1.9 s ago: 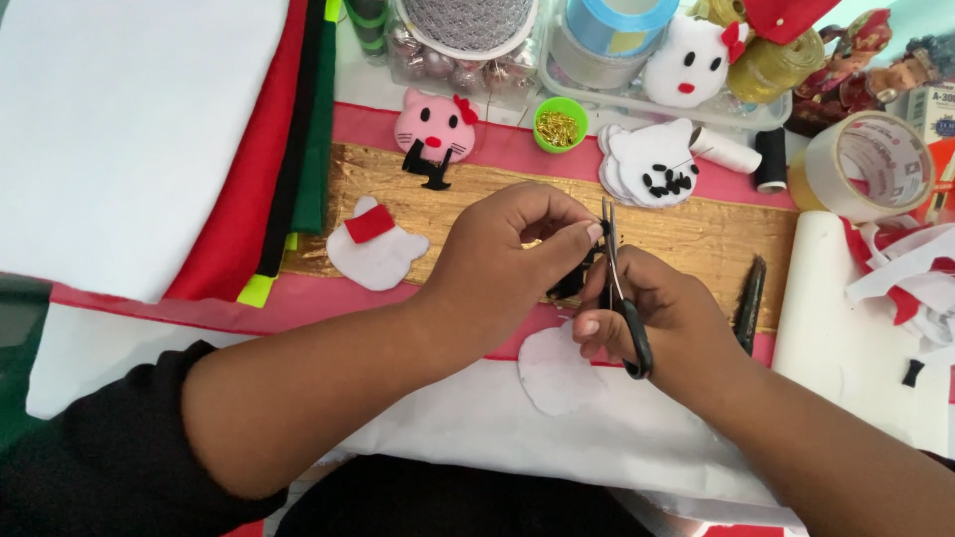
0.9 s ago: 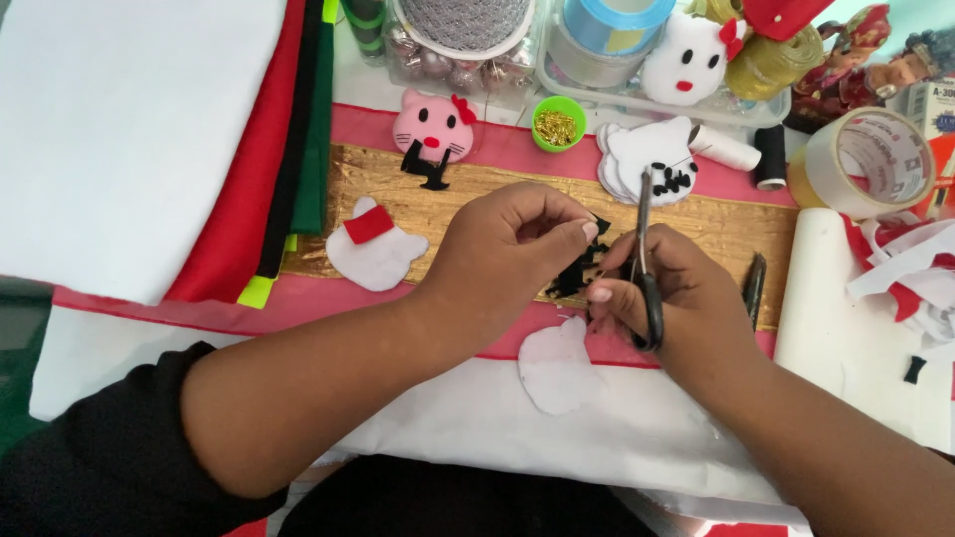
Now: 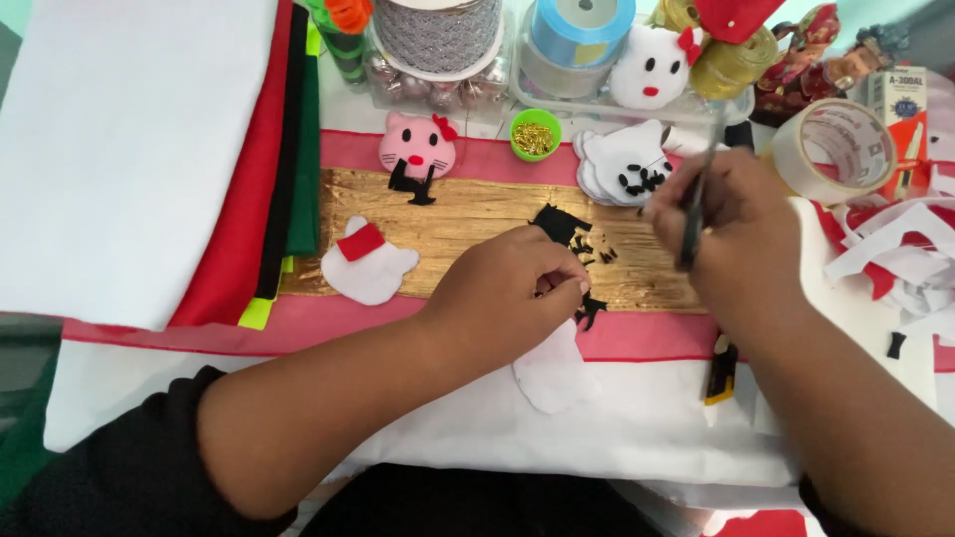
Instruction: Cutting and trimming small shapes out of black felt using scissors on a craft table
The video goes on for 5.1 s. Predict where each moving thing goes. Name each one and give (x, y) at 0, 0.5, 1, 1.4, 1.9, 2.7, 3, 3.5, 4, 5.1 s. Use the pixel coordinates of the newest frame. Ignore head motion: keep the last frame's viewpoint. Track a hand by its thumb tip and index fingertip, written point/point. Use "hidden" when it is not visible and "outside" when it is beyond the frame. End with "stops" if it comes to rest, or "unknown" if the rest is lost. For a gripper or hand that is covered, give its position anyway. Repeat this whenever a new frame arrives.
black-handled scissors: (697, 201) (712, 146) (768, 172) (652, 233) (650, 280) (616, 275) stops
black felt piece with ragged edges: (558, 225) (558, 225) (558, 225) (560, 259) (561, 279) (571, 274) stops
tiny black felt oval: (640, 212) (662, 163) hidden hidden hidden hidden hidden hidden hidden hidden
left hand: (569, 285)/(578, 300) (569, 282)/(576, 295) (520, 236)/(552, 224) (531, 242)/(558, 230) (526, 264)/(564, 252) (551, 260)/(557, 235) (554, 267)/(561, 232) (551, 273)/(552, 241) stops
right hand: (653, 211)/(671, 192) (674, 162)/(695, 142) (694, 178)/(731, 170) (622, 270)/(640, 219) (674, 313)/(634, 237) (628, 279)/(633, 251) (650, 211)/(643, 171) (638, 193)/(637, 166) (639, 193)/(636, 168) (628, 187)/(621, 180)

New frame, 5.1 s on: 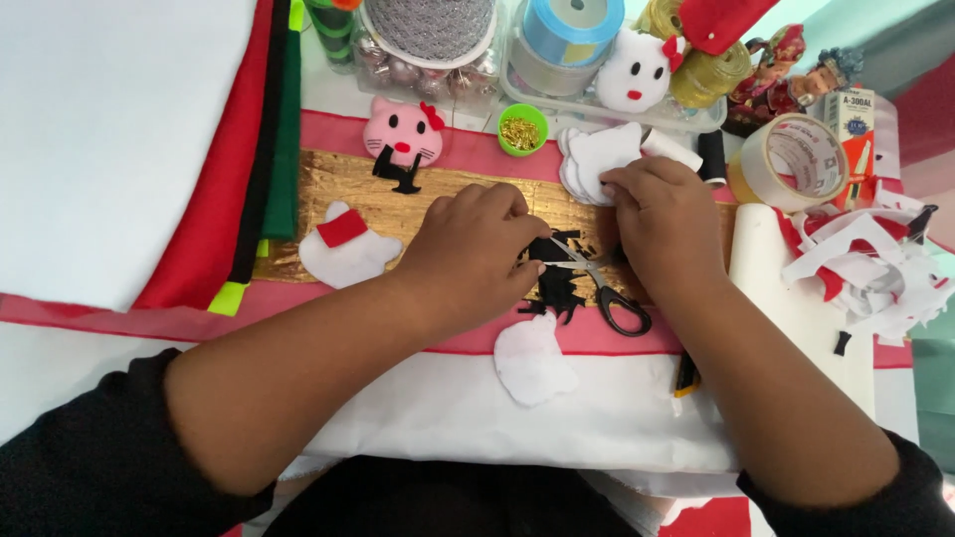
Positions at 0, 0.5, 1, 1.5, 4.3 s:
bunch of small black felt ovals: (609, 185) (568, 156) (524, 124) stops
left hand: (533, 265)/(534, 238) (523, 269)/(544, 238) (515, 278)/(536, 250) (515, 281)/(535, 249) (524, 250)/(532, 237)
right hand: (612, 185)/(605, 178) (615, 164)/(608, 154) (560, 122)/(514, 115) (566, 106)/(518, 92) unknown

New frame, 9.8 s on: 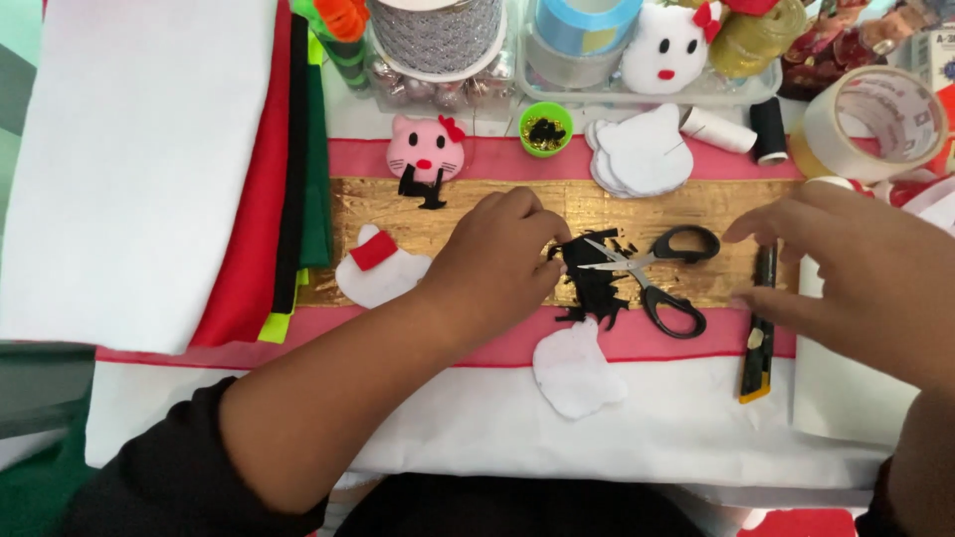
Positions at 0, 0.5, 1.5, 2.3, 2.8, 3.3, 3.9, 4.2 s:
black-handled scissors: (643, 268) (645, 280) (660, 219) (678, 188) (642, 221) (688, 186) (654, 219) (667, 205)
black felt piece with ragged edges: (592, 268) (592, 268) (592, 268) (598, 273) (612, 276) (608, 249) (618, 264) (606, 235)
small thin black felt scrap: hidden (556, 252) (574, 214) hidden hidden hidden hidden hidden
left hand: (551, 259)/(565, 241) (554, 252)/(555, 257) (560, 225)/(563, 233) (579, 267)/(581, 252) (584, 265)/(591, 264) (573, 248)/(601, 225) (595, 258)/(619, 222) (574, 236)/(593, 205)
right hand: (737, 291)/(735, 238) (690, 319)/(690, 295) (696, 260)/(690, 195) (660, 231)/(686, 185) (642, 267)/(649, 206) (652, 231)/(688, 174) (637, 266)/(659, 202) (653, 250)/(675, 186)

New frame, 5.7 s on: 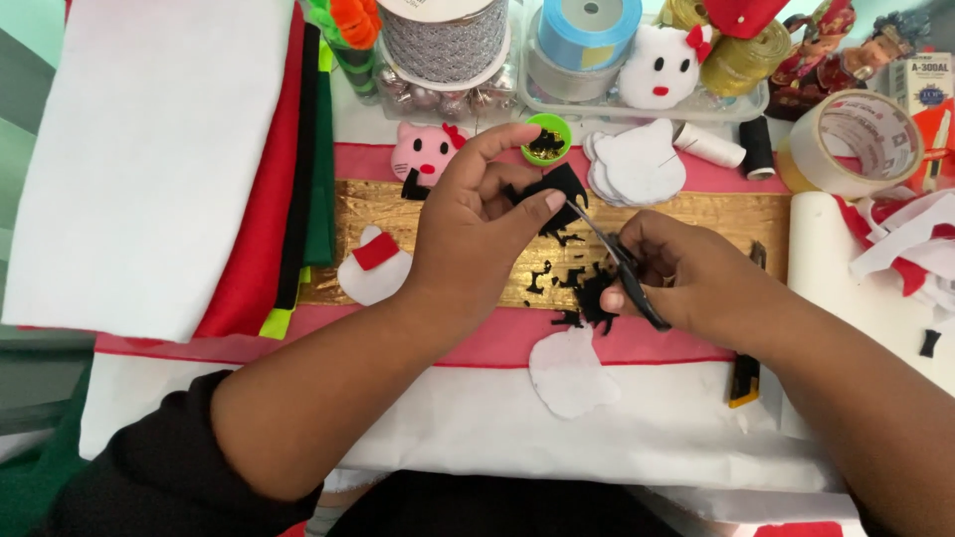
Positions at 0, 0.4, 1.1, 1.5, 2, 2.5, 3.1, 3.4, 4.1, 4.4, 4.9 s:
black-handled scissors: (615, 257) (619, 253) (625, 255) (622, 250) (626, 256) (630, 255) (656, 211) (702, 184) (651, 251) (650, 245) (650, 253)
black felt piece with ragged edges: (555, 198) (565, 213) (567, 214) (565, 212) (568, 222) (569, 218) (557, 234) (559, 225) (560, 207) stops
left hand: (556, 195)/(536, 136) (570, 216)/(556, 155) (571, 216)/(556, 158) (570, 215)/(555, 157) (574, 221)/(561, 165) (571, 220)/(560, 163) (568, 234)/(574, 174) (575, 236)/(576, 174) (572, 222)/(590, 197) (574, 217)/(585, 199) (572, 219)/(580, 196)
right hand: (607, 300)/(631, 271) (607, 287)/(622, 273) (609, 291)/(630, 270) (608, 290)/(635, 270) (609, 290)/(630, 269) (613, 287)/(631, 266) (630, 259)/(653, 234) (664, 216)/(662, 178) (611, 296)/(626, 256) (612, 286)/(626, 243) (608, 288)/(617, 241)

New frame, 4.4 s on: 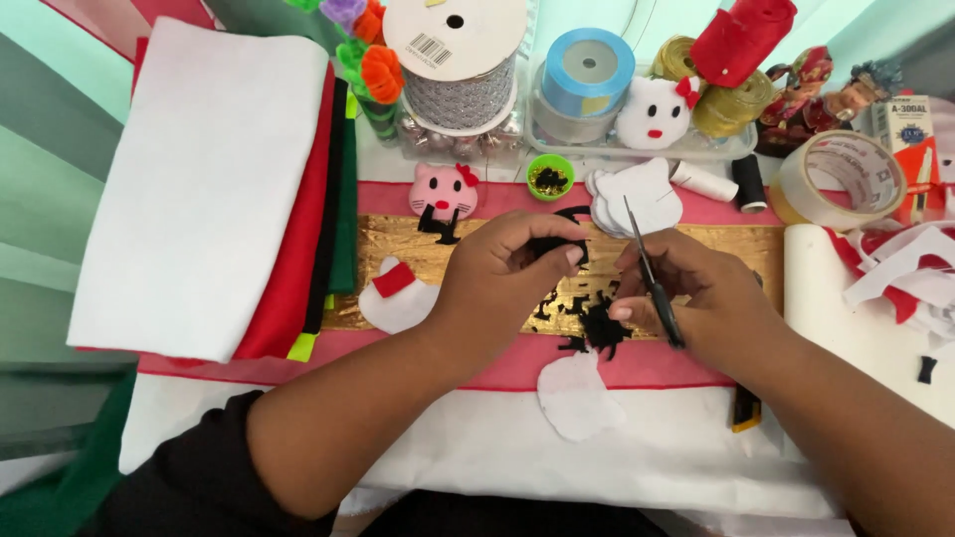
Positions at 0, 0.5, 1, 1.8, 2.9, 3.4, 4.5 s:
black-handled scissors: (649, 276) (648, 283) (645, 284) (654, 275) (625, 313) (625, 305) (628, 303)
left hand: (576, 251)/(586, 235) (574, 253)/(581, 232) (581, 265)/(588, 243) (582, 264)/(592, 246) (590, 264)/(589, 236) (592, 268)/(588, 237) (573, 248)/(573, 217)
right hand: (614, 314)/(627, 274) (610, 316)/(618, 272) (613, 313)/(620, 271) (616, 311)/(620, 267) (587, 346)/(595, 310) (586, 338)/(592, 305) (595, 335)/(600, 308)

